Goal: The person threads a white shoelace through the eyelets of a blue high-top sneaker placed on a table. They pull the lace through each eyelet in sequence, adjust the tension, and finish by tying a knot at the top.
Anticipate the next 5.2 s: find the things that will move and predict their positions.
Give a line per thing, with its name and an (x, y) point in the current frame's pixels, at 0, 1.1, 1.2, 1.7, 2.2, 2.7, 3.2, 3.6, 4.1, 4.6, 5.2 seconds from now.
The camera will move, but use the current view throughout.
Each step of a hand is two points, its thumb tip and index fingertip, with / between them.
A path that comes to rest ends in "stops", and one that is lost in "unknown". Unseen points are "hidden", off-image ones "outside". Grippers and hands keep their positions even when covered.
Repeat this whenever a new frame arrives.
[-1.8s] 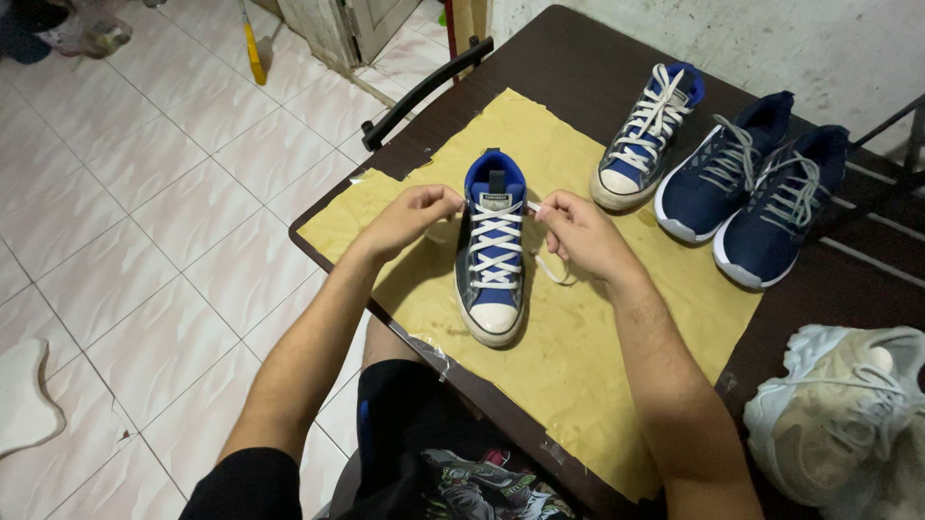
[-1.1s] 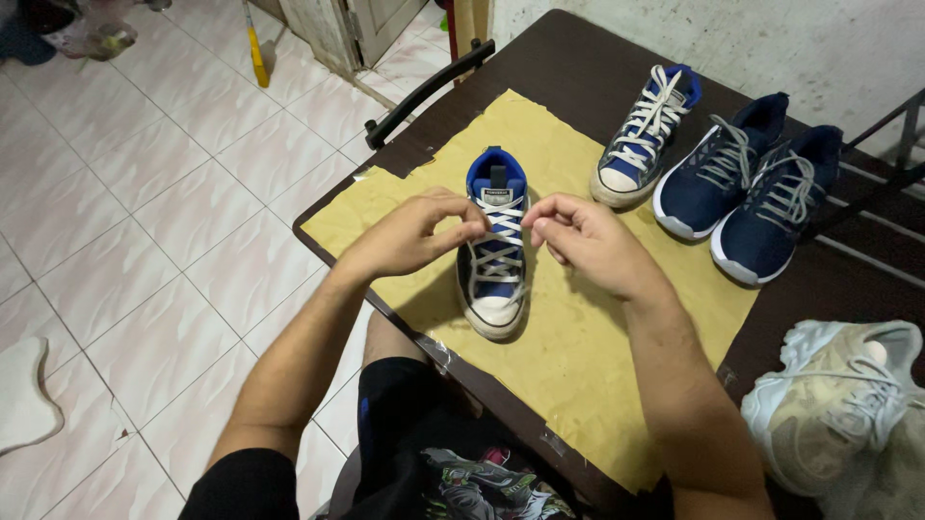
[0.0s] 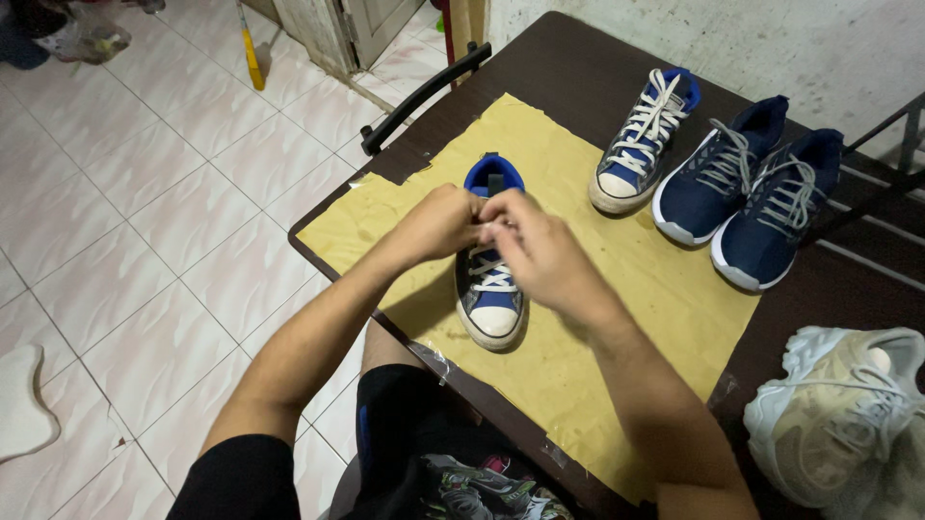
left hand: (500, 236)/(494, 225) (493, 231)/(499, 232) (492, 238)/(499, 231) (493, 241)/(498, 227) (465, 235)/(483, 203) (457, 216)/(441, 211) (413, 223)/(407, 221) (458, 223)/(447, 206) (473, 218)/(463, 211) (464, 222)/(457, 218) (472, 241)/(465, 237)
right hand: (493, 230)/(486, 225) (493, 244)/(501, 206) (498, 244)/(498, 209) (511, 241)/(504, 229) (499, 236)/(507, 230) (514, 227)/(522, 213) (589, 219)/(578, 215) (519, 220)/(531, 211) (516, 214)/(518, 216) (525, 221)/(530, 225) (512, 207)/(515, 219)

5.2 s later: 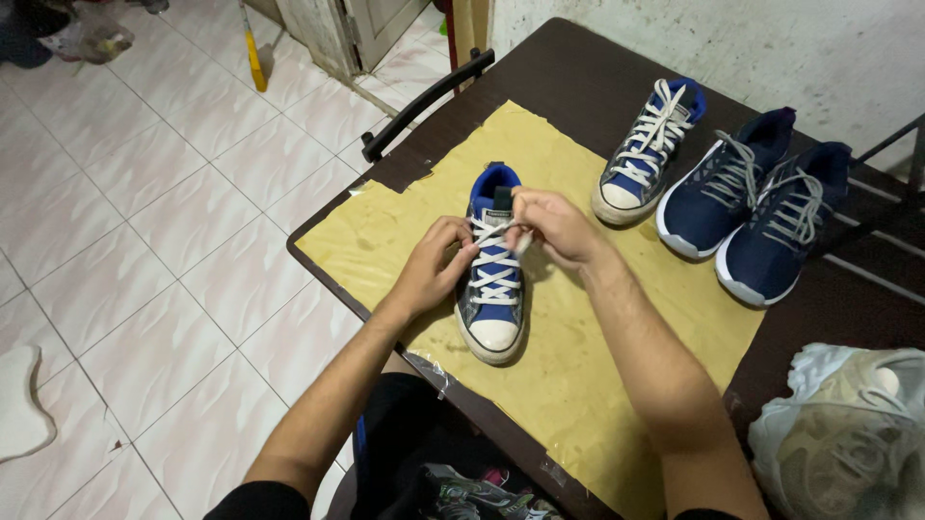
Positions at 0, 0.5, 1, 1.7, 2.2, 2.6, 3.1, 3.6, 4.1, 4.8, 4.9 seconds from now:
left hand: (475, 249)/(468, 244) (463, 237)/(459, 234) (463, 208)/(470, 220) (481, 226)/(495, 219) (488, 225)/(488, 205) (495, 223)/(494, 220) (485, 219)/(481, 216) (488, 236)/(485, 227) (479, 230)/(487, 218) (481, 220)/(484, 217) (481, 219)/(482, 216)
right hand: (516, 214)/(519, 226) (532, 225)/(535, 233) (518, 214)/(514, 227) (512, 232)/(498, 222) (506, 229)/(507, 203) (504, 236)/(506, 220) (503, 232)/(504, 227) (517, 216)/(513, 217) (496, 222)/(490, 218) (496, 226)/(500, 216) (499, 228)/(500, 219)

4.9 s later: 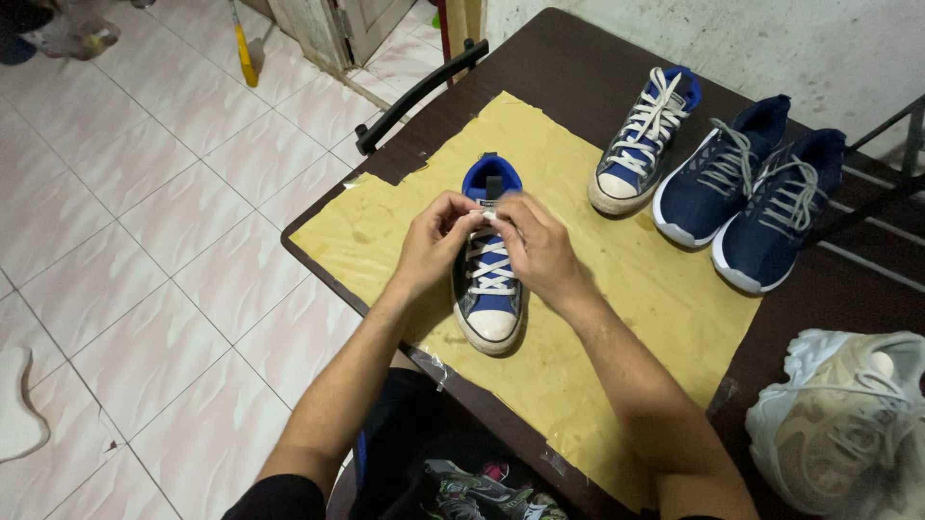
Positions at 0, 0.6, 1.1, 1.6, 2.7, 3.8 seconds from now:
left hand: (477, 215)/(478, 212) (473, 225)/(471, 211) (457, 234)/(450, 229) (481, 234)/(488, 202) (481, 236)/(442, 189) (482, 203)/(461, 174)
right hand: (494, 224)/(496, 215) (508, 226)/(519, 219) (546, 228)/(554, 226) (486, 250)/(497, 215) (517, 234)/(537, 209) (497, 266)/(513, 269)

